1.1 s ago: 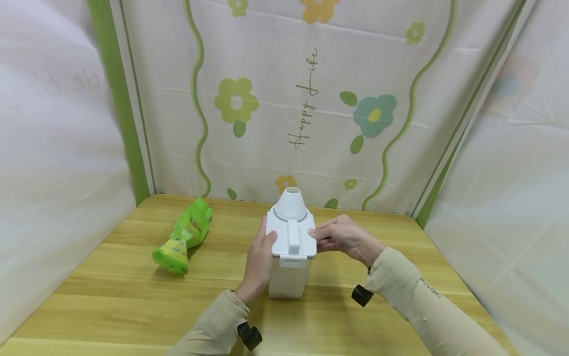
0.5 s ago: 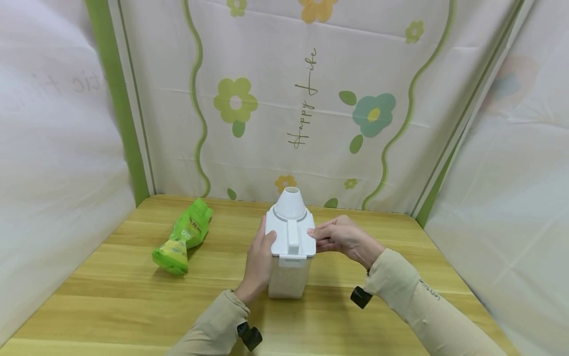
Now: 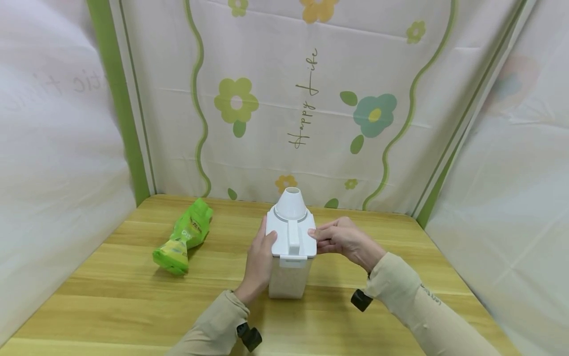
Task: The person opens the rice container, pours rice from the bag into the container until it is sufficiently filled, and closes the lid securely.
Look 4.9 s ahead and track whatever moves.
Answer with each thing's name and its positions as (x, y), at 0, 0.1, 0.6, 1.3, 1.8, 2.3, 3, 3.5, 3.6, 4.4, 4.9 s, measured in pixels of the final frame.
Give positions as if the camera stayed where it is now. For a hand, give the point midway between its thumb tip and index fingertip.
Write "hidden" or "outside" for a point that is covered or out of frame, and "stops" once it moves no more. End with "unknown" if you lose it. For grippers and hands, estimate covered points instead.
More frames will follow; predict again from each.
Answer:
left hand: (268, 223) (269, 223) (268, 223) (269, 221) (274, 231) (272, 241) stops
right hand: (309, 237) (309, 237) (309, 236) (313, 239) (316, 242) (310, 248) stops

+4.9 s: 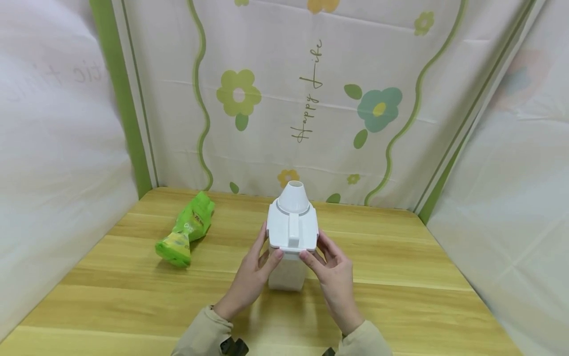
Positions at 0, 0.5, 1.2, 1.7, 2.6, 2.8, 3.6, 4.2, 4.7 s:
translucent rice container with white lid: (292, 236) (292, 234) (292, 231) (293, 228) (294, 224) (294, 223) (297, 220) (296, 219) hidden
right hand: (309, 243) (309, 242) (309, 236) (310, 234) (311, 230) (311, 229) (312, 224) (316, 228) unknown

